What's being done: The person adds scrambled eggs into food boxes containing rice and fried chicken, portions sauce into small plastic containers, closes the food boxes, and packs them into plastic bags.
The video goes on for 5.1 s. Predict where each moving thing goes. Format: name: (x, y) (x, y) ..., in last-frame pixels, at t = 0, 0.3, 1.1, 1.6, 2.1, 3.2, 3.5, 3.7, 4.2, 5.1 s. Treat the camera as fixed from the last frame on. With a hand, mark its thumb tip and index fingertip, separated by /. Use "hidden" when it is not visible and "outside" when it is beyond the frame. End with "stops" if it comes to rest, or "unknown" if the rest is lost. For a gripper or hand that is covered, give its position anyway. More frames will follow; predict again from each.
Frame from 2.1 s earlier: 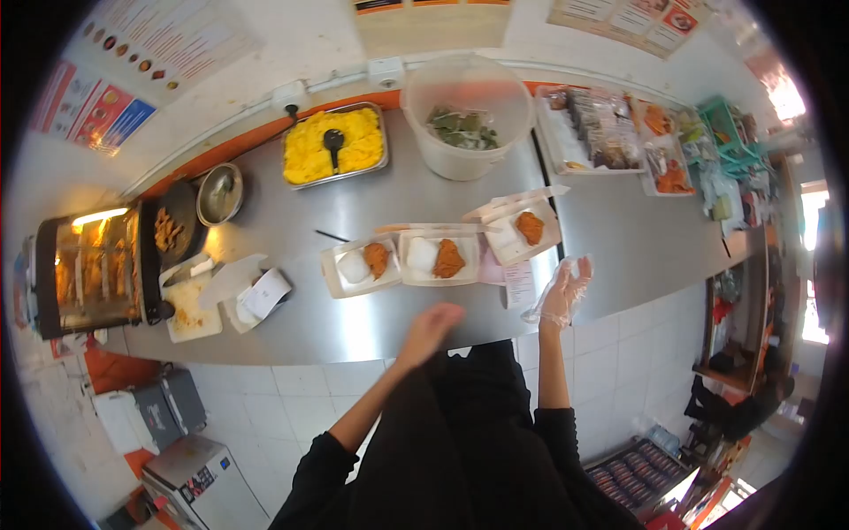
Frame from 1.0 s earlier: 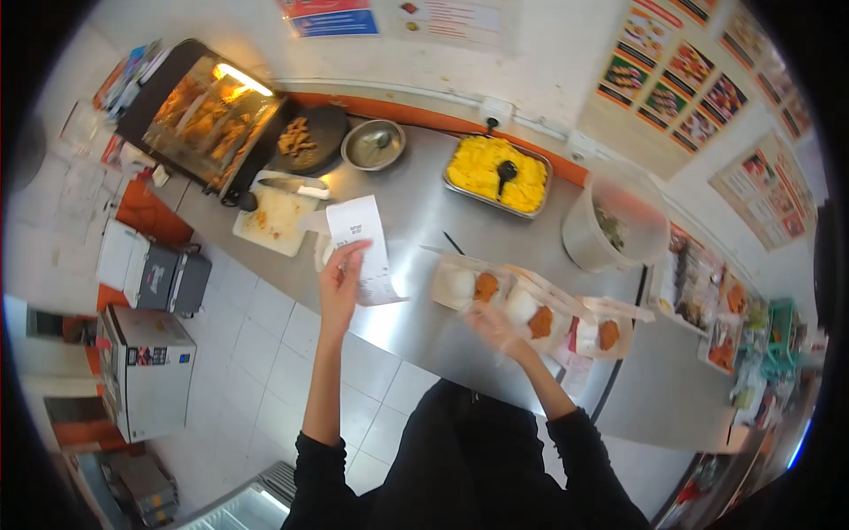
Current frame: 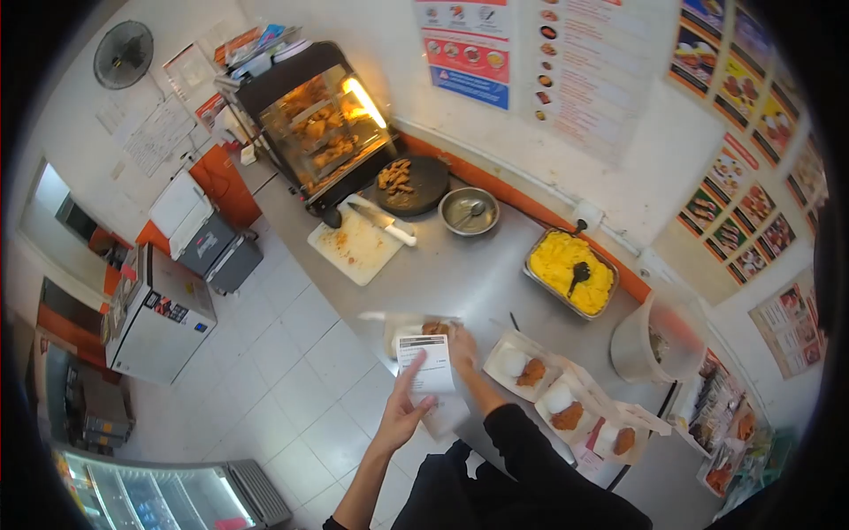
white paper order receipt: (431, 382) (539, 371) (700, 517) (646, 499) stops
orange takeaway box with rice and chicken: (419, 331) (468, 410) outside (678, 506) (665, 504) stops
small green condiment packet: hidden hidden hidden hidden hidden (691, 369) (706, 360) (725, 382) (690, 507) hidden
dark sauce sachet: hidden hidden hidden hidden hidden (695, 423) (717, 424) (734, 446) (688, 516) hidden
left hand: (437, 399)/(426, 359) (528, 405)/(525, 334) (696, 523)/(723, 489) (640, 505)/(668, 478) (712, 425)/(717, 415) (701, 378)/(695, 375) (712, 369)/(709, 363) (736, 392)/(731, 388) (695, 490)/(692, 487) (560, 311)/(562, 310)
right hand: (450, 331)/(452, 320) (502, 402)/(502, 393) outside (682, 522)/(685, 517) (679, 522)/(674, 519) (706, 416)/(706, 411) (728, 419)/(728, 417) (740, 443)/(740, 440) (693, 512)/(695, 508) (613, 367)/(622, 360)

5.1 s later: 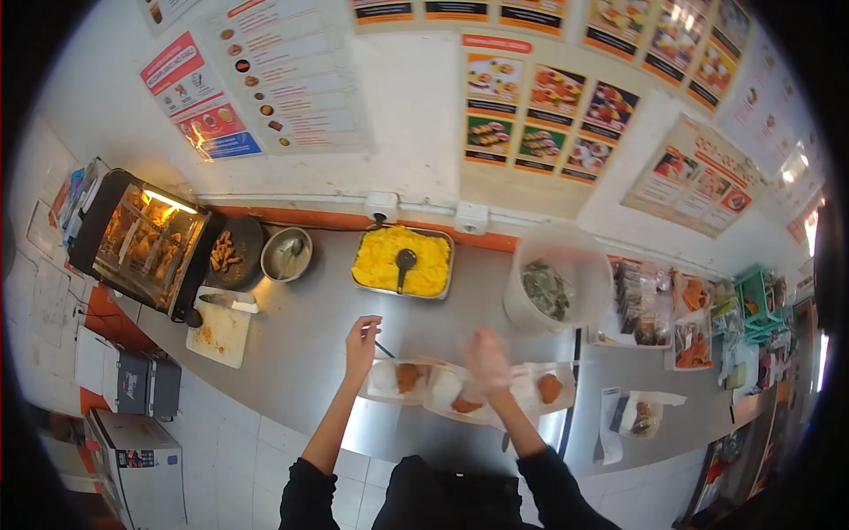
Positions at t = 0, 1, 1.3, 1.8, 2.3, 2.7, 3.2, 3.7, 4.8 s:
black serving spoon: (405, 265) (425, 274) (426, 272) (430, 275) (440, 276) (438, 262) (592, 357) (652, 415) (499, 332)
left hand: (374, 324)/(379, 320) (296, 375)/(302, 372) (296, 393)/(300, 386) (296, 401)/(299, 395) (295, 406)/(298, 399) (301, 411)/(303, 404) (341, 428)/(344, 421) (411, 464)/(412, 452) (375, 437)/(376, 426)
right hand: (467, 346)/(476, 333) (417, 280)/(429, 270) (410, 280)/(429, 266) (421, 294)/(427, 289) (438, 269)/(435, 283) (442, 261)/(439, 274) (611, 377)/(605, 380) (665, 428)/(661, 429) (521, 366)/(519, 358)

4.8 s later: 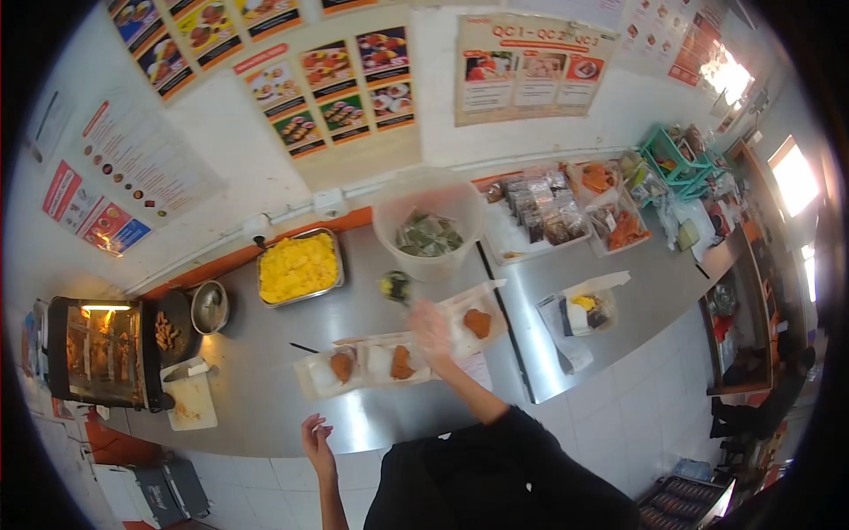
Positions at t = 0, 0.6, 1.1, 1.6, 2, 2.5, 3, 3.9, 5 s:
white paper order receipt: (562, 335) (562, 335) (562, 335) (562, 335) (548, 325) (536, 317) stops
orange takeaway box with rice and chicken: (588, 309) (588, 309) (588, 309) (590, 311) (612, 298) (621, 291) (607, 321) (606, 320) (617, 327)
dark sauce sachet: (597, 318) (597, 318) (597, 318) (597, 318) (626, 297) (633, 281) hidden hidden hidden
black serving spoon: (399, 291) (316, 268) (322, 270) stops
left hand: (320, 426)/(318, 417) (312, 352)/(309, 333) (348, 232)/(343, 228) (545, 321)/(544, 307) (559, 333)/(555, 310) (600, 295)/(598, 274) (603, 317)/(589, 311) (597, 300)/(592, 292) (562, 349)/(563, 331)
right hand: (415, 312)/(414, 306) (304, 260)/(327, 247) (471, 367)/(462, 358) (612, 323)/(628, 317) (636, 301)/(643, 290) (617, 313)/(622, 306) (626, 324)/(626, 328) (634, 301)/(629, 300) (618, 354)/(630, 316)

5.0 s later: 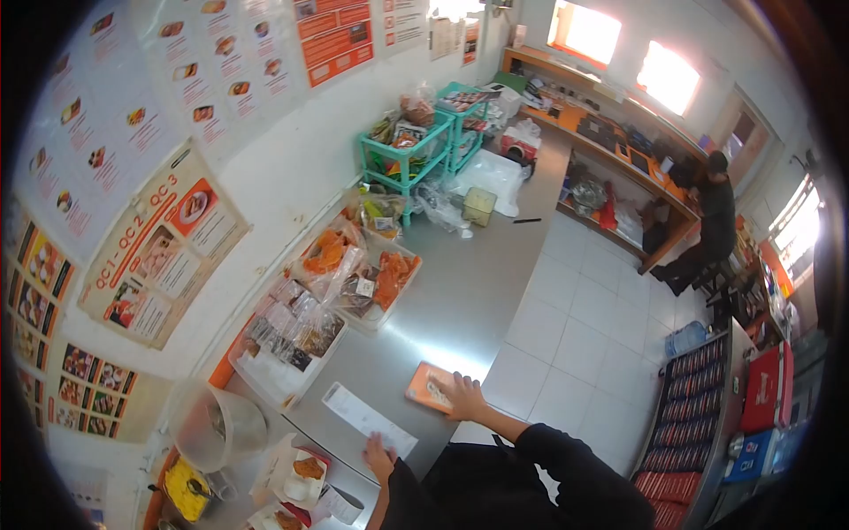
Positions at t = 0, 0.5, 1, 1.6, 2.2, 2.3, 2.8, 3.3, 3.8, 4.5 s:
orange takeaway box with rice and chicken: (435, 388) (418, 353) hidden hidden hidden hidden hidden hidden hidden hidden
left hand: (391, 447)/(377, 434) (456, 414)/(438, 398) (574, 340)/(564, 325) (723, 277)/(723, 278) (760, 251)/(758, 256) (758, 254)/(760, 260) (754, 280)/(756, 289) (747, 289)/(745, 292) (761, 288)/(759, 287) (780, 309)/(782, 310)
right hand: (448, 418)/(434, 378) (409, 370)/(418, 339) (607, 322)/(604, 324) (684, 320)/(681, 320) (706, 327)/(702, 328) (706, 324)/(703, 326) (725, 293)/(723, 297) (763, 253)/(764, 247) (780, 262)/(783, 255) (765, 367)/(764, 366)

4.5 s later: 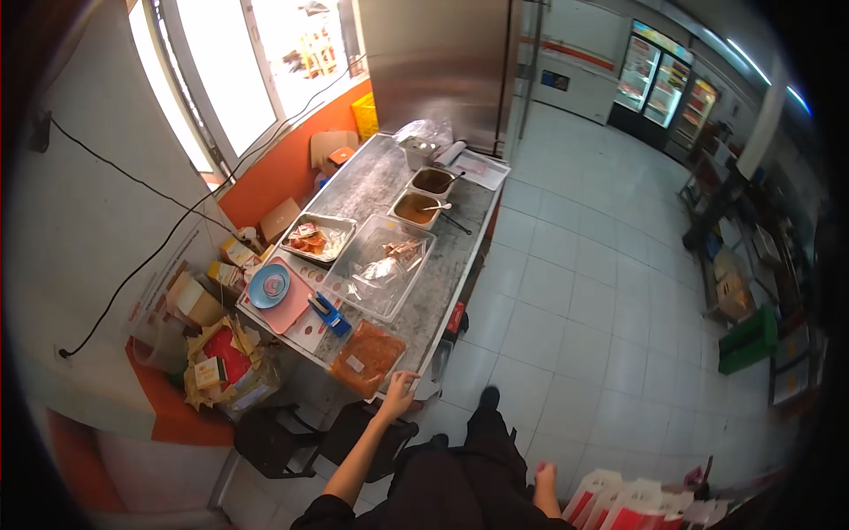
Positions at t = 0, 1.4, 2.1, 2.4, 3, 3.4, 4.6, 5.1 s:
small clear plastic sauce bag: hidden (413, 245) (438, 230) (442, 221) (443, 226) (450, 238) (457, 215) (445, 228)
left hand: (411, 392)/(417, 377) (406, 249)/(406, 251) (378, 258)/(361, 287) (441, 215)/(439, 220) (445, 224)/(444, 230) (450, 238)/(453, 243) (435, 209)/(457, 212) (433, 222)/(429, 228)
right hand: (550, 457)/(544, 457) (421, 240)/(418, 245) (436, 231)/(440, 231) (441, 224)/(444, 221) (443, 224)/(446, 224) (451, 235)/(452, 232) (438, 196)/(443, 209) (429, 204)/(428, 201)

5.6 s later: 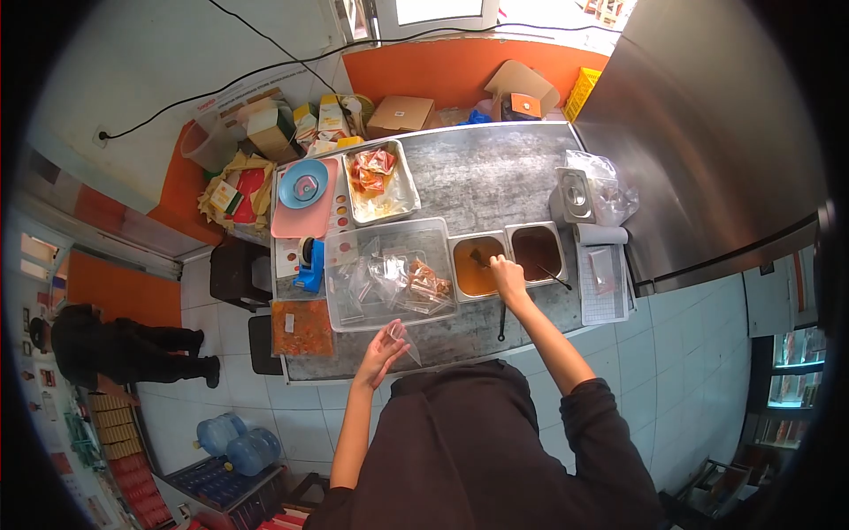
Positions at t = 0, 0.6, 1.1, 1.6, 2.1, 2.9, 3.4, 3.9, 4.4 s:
small clear plastic sauce bag: (405, 341) (401, 332) (397, 325) (436, 281) (463, 262) (471, 263) (473, 265) (465, 258) (487, 280)
black-handled sauce ladle: (494, 268) (502, 264) (492, 287) (510, 277) (521, 268) (514, 263) (514, 265) (524, 275) (531, 331)
left hand: (402, 343)/(398, 322) (411, 341)/(399, 314) (410, 333)/(392, 307) (454, 295)/(438, 266) (478, 272)/(467, 248) (485, 270)/(475, 246) (488, 272)/(474, 247) (478, 267)/(471, 243) (501, 291)/(491, 268)
right hand: (497, 268)/(496, 267) (513, 262)/(512, 262) (511, 292)/(513, 291) (529, 287)/(531, 290) (539, 280)/(542, 283) (532, 275)/(536, 277) (533, 276)/(538, 277) (531, 287)/(534, 290) (482, 294)/(500, 281)

